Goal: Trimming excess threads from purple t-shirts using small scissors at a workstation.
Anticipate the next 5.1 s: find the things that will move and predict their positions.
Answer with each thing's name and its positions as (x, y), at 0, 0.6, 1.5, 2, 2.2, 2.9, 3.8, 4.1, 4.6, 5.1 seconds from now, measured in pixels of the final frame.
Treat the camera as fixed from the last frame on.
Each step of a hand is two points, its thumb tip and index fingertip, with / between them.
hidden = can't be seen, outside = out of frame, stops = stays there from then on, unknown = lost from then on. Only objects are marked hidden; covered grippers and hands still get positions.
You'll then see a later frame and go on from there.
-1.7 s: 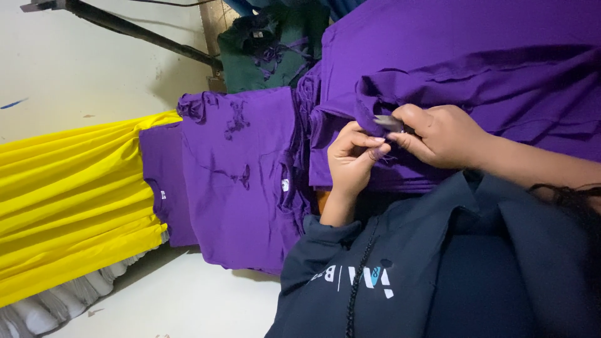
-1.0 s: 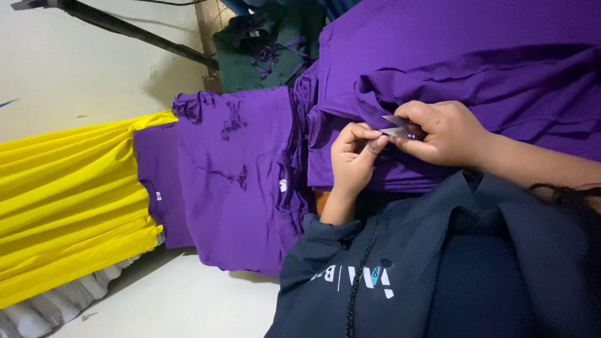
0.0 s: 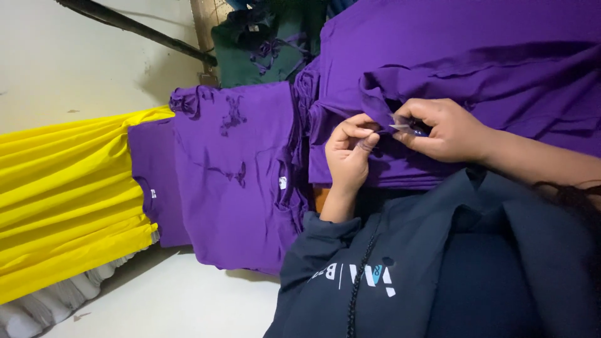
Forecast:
small thread snips: (408, 127) (413, 112) (419, 99) (412, 108) (420, 102) (410, 107) (414, 112) (414, 115) (408, 120) (407, 121)
purple t-shirt: (471, 84) (473, 82) (473, 79) (474, 81) (476, 79) (475, 79) (476, 81) (473, 71) (477, 79) (475, 79)
left hand: (379, 132)/(369, 136) (394, 146)/(385, 144) (372, 127)/(357, 119) (393, 130)/(393, 127) (379, 128)/(380, 124) (387, 132)/(375, 120) (374, 123)/(377, 129) (375, 124)/(378, 130) (388, 132)/(388, 136) (386, 133)/(387, 137)
right hand: (398, 135)/(395, 127) (396, 123)/(396, 119) (404, 109)/(406, 115) (400, 121)/(401, 126) (404, 114)/(402, 120) (400, 121)/(397, 120) (402, 116)/(403, 113) (418, 120)/(426, 109) (417, 122)/(437, 128) (416, 126)/(434, 126)

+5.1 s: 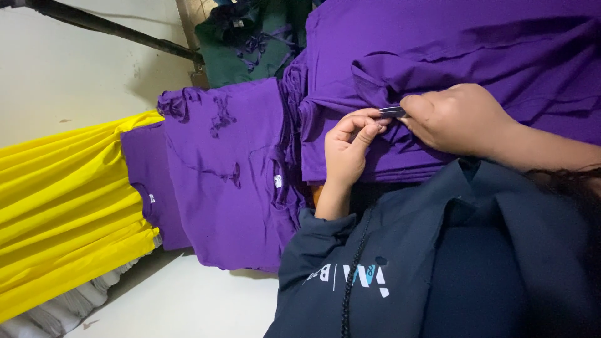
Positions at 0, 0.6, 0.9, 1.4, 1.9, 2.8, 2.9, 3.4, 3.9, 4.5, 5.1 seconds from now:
small thread snips: (395, 112) (398, 113) (395, 114) (404, 110) (414, 102) (415, 100) (414, 100) (414, 99) (437, 77) hidden hidden
purple t-shirt: (462, 64) (462, 61) (462, 64) (462, 63) (466, 62) (465, 59) (465, 59) (465, 58) (458, 50) (459, 85) (512, 78)
left hand: (374, 125)/(375, 129) (369, 124)/(371, 128) (378, 126)/(378, 129) (376, 124)/(376, 128) (368, 120)/(372, 122) (362, 118)/(368, 119) (362, 117)/(366, 119) (361, 118)/(364, 119) (285, 118)/(238, 121) (324, 126)/(327, 117) (294, 139)/(302, 121)
right hand: (404, 117)/(423, 115) (410, 120)/(423, 114) (405, 120)/(422, 116) (407, 121)/(421, 108) (408, 119)/(418, 100) (409, 116)/(418, 98) (409, 117)/(418, 99) (408, 117)/(417, 98) (417, 90)/(422, 93) (503, 72)/(504, 72) unknown

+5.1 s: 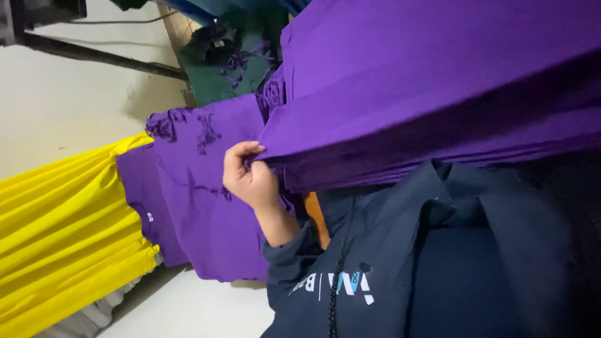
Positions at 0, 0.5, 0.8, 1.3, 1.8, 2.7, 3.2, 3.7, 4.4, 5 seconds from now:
purple t-shirt: (441, 94) (455, 97) (455, 97) (478, 103) (471, 94) (512, 102) (509, 100) (508, 99) (503, 101) (502, 100)
left hand: (258, 162)/(262, 146) (264, 164)/(277, 148) (268, 162)/(276, 145) (478, 98)/(485, 86) outside outside outside outside outside outside

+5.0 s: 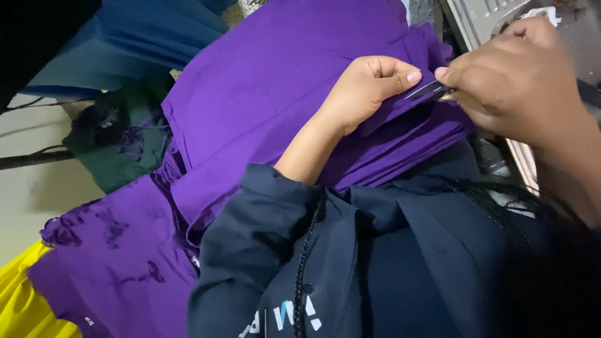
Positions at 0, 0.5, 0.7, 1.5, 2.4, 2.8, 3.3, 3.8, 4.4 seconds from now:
small thread snips: (431, 91) (429, 92) (419, 95) (415, 97) (399, 104) (398, 109) (385, 115) (386, 117) (371, 125)
purple t-shirt: (362, 137) (361, 137) (360, 137) (354, 142) (345, 145) (344, 145) (340, 145) (338, 147) (335, 149)
left hand: (418, 76)/(424, 80) (417, 76)/(424, 79) (417, 74)/(422, 80) (406, 91)/(405, 84) (395, 86)/(398, 76) (385, 105)/(387, 94) (384, 104)/(386, 99) (380, 103)/(381, 97) (376, 101)/(380, 95)
right hand: (447, 72)/(445, 79) (442, 74)/(440, 86) (434, 77)/(434, 84) (439, 75)/(429, 86) (411, 87)/(410, 93) (409, 86)/(412, 98) (397, 98)/(395, 103) (395, 99)/(397, 108) (382, 110)/(381, 115)

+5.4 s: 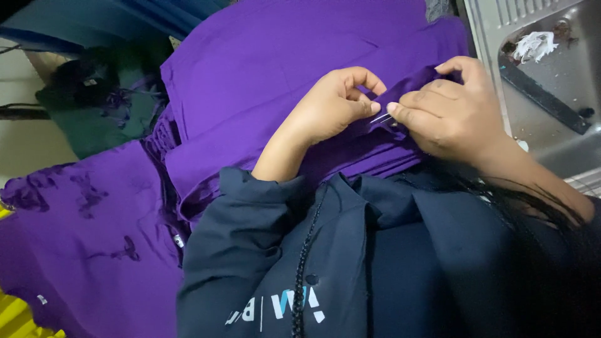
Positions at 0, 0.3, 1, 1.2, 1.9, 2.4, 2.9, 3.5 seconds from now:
small thread snips: (384, 118) (370, 126) (362, 129) (356, 127) (339, 133) (325, 143) (316, 144) (310, 153)
purple t-shirt: (346, 143) (339, 144) (331, 144) (329, 145) (314, 152) (309, 156) (298, 162) (296, 167)
left hand: (378, 106)/(382, 100) (374, 103)/(377, 94) (366, 101)/(369, 89) (361, 102)/(365, 90) (332, 120)/(339, 109) (328, 117)/(334, 106) (301, 138)/(312, 125) (305, 140)/(312, 131)
right hand: (398, 104)/(392, 111) (384, 104)/(384, 115) (374, 108)/(374, 118) (366, 111)/(367, 118) (354, 115)/(349, 122) (332, 126)/(336, 132) (327, 125)/(329, 134) (321, 139)/(320, 145)

